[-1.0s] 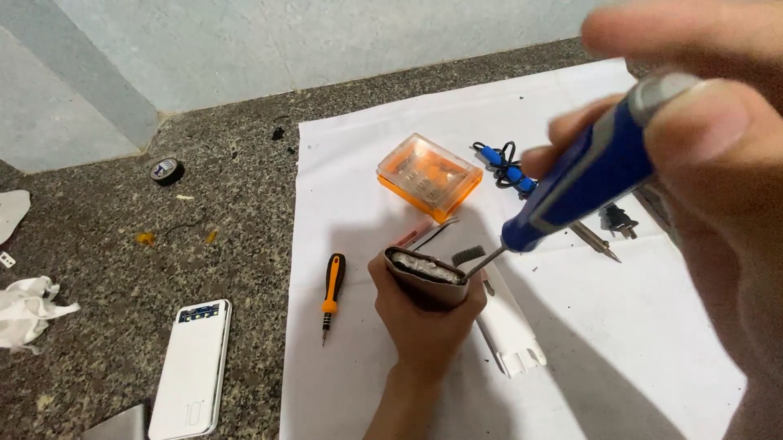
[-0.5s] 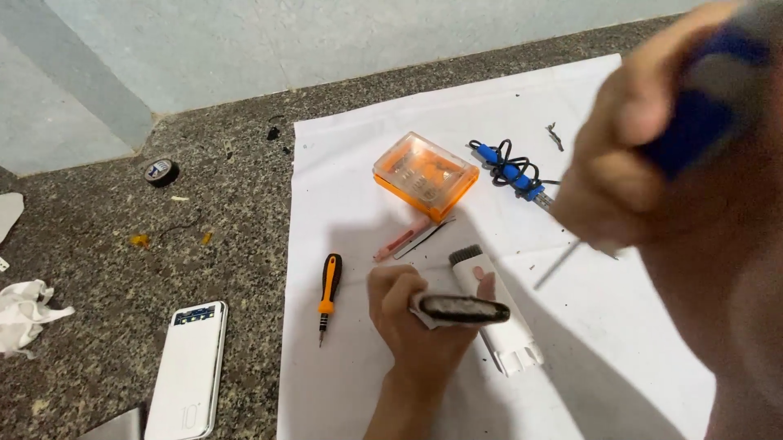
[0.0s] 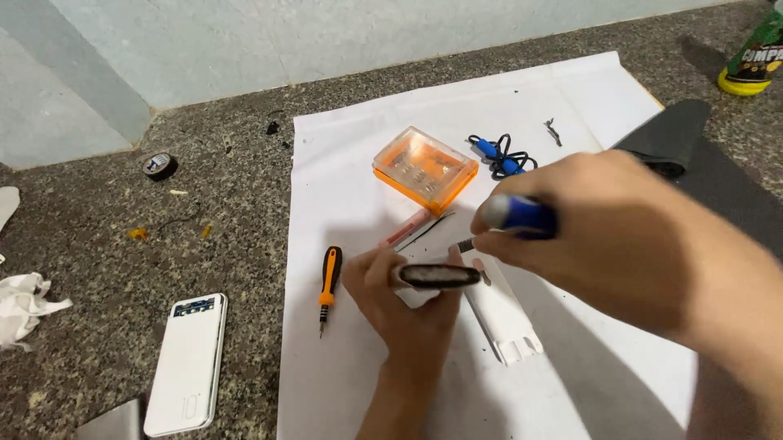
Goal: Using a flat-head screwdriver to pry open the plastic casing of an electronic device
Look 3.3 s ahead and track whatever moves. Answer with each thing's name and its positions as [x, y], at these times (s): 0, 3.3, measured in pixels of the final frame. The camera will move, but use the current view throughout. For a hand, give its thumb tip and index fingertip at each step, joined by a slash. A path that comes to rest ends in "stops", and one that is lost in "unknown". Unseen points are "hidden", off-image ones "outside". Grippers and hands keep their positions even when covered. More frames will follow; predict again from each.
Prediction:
blue and grey handled screwdriver: [511, 220] outside
metallic beige power bank casing: [434, 280] [409, 288]
left hand: [458, 251]/[397, 256] [416, 297]/[448, 276]
right hand: [478, 238]/[525, 266] [693, 103]/outside

